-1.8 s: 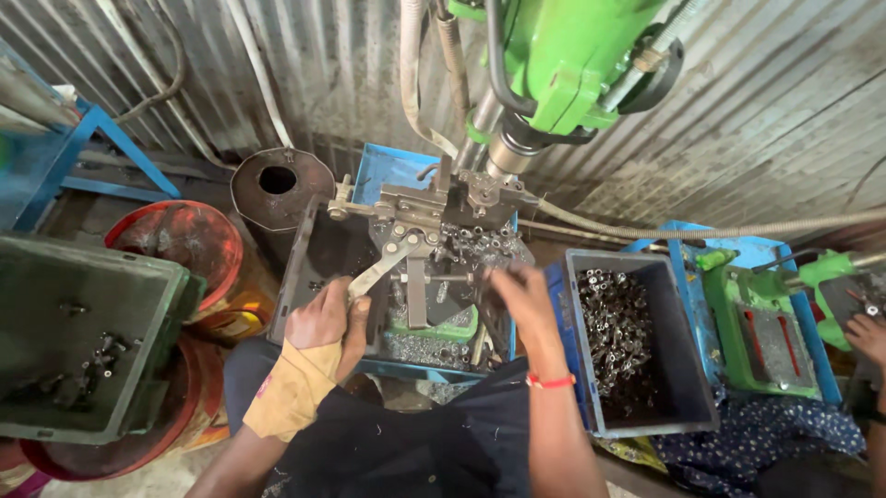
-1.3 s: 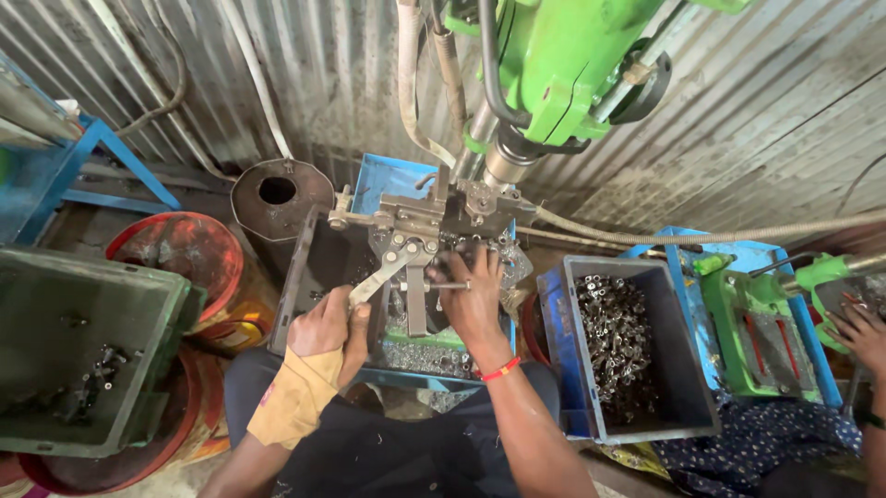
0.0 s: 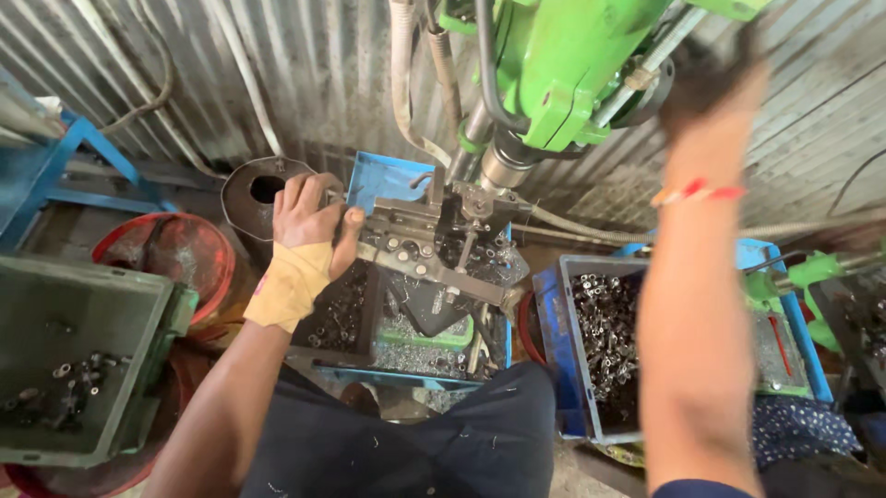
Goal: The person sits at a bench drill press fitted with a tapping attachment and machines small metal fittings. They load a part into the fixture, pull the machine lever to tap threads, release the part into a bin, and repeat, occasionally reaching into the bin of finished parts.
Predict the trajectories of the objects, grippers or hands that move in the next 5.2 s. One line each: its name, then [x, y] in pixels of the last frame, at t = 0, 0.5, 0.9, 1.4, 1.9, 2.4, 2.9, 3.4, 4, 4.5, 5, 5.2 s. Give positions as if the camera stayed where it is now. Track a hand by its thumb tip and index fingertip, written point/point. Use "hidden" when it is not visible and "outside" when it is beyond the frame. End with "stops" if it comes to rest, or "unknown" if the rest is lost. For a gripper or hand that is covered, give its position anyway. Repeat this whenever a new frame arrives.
flat steel clamp lever: [377, 256] [377, 256] [376, 259] [374, 258] [374, 258] [369, 284] [369, 286] [371, 283] [367, 274] [375, 252] stops
black drill press feed lever: hidden [729, 121] [706, 135] [696, 146] [672, 170] hidden hidden hidden hidden hidden [718, 111] [707, 123]
small metal fitting: hidden hidden hidden hidden hidden hidden hidden [476, 269] [469, 229] hidden hidden hidden
left hand: [357, 214]/[348, 210] [356, 215]/[346, 213] [354, 216]/[345, 211] [354, 216]/[346, 209] [354, 214]/[345, 209] [352, 315]/[342, 295] [355, 314]/[346, 303] [356, 311]/[347, 301] [330, 280]/[328, 274] [354, 208]/[345, 206] stops
right hand: [749, 25]/[719, 16] outside/[867, 147] outside/[846, 206] outside/[814, 249] [834, 301]/[747, 284] [497, 228]/[482, 230] [440, 312]/[441, 289] [465, 264]/[471, 251] [468, 236]/[480, 223] [710, 53]/[647, 49] outside outside/[874, 162]

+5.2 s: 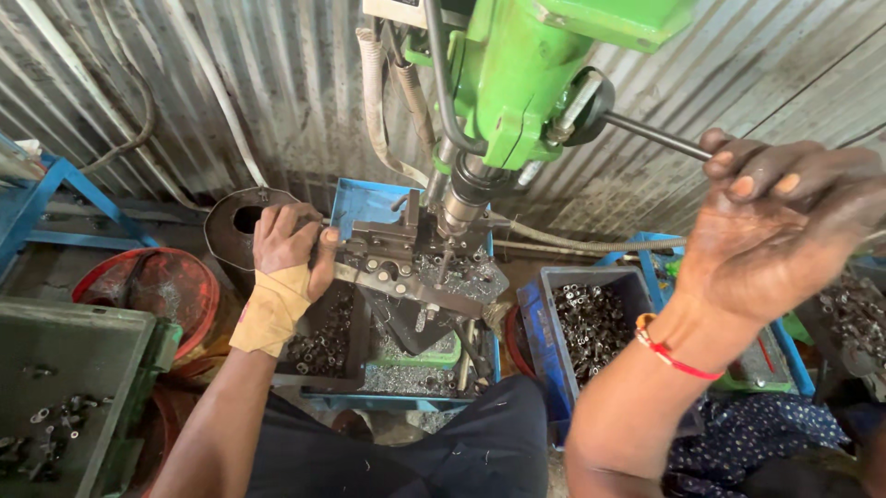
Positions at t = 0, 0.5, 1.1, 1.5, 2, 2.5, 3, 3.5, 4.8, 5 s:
flat steel clamp lever: [354, 275] [351, 276] [349, 277] [347, 276] [340, 302] [347, 303] [348, 302] [348, 302] hidden hidden
black drill press feed lever: [659, 137] [635, 146] [625, 157] [608, 168] [597, 65] [597, 65] hidden hidden hidden hidden
left hand: [332, 233]/[324, 231] [327, 233]/[322, 229] [326, 232]/[320, 229] [325, 233]/[319, 229] [315, 323]/[308, 302] [326, 331]/[318, 323] stops
right hand: [883, 212]/[799, 165] [848, 236]/[752, 225] [816, 257]/[724, 244] [765, 271]/[699, 268] [486, 244]/[473, 245] [418, 320]/[417, 298] [458, 289]/[465, 275] [443, 262]/[446, 249] [789, 176]/[747, 125] [854, 247]/[788, 188]

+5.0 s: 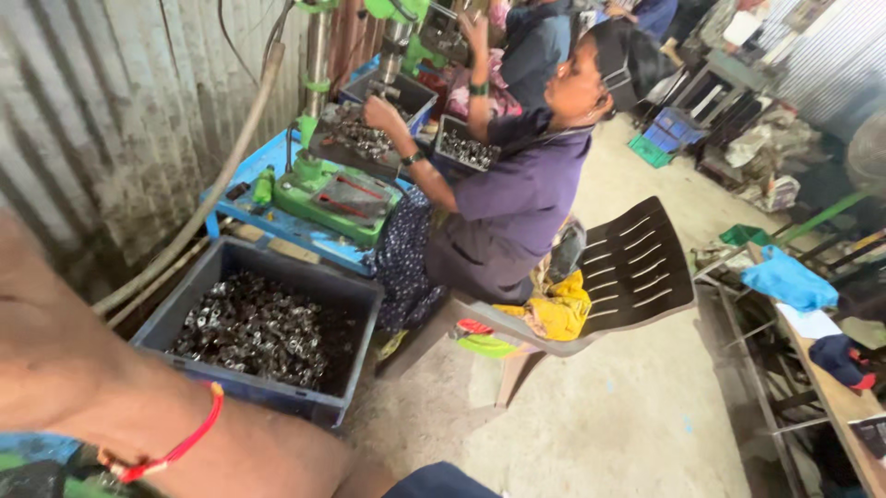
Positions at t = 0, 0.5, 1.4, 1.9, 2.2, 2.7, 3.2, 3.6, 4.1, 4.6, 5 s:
small metal fitting: hidden hidden hidden hidden hidden hidden [56, 453] outside hidden hidden hidden
right hand: [114, 196]/outside [63, 240]/outside [152, 216]/[76, 265] [70, 313]/[38, 274] outside outside [32, 475]/[27, 453] outside outside outside [120, 139]/[58, 141]

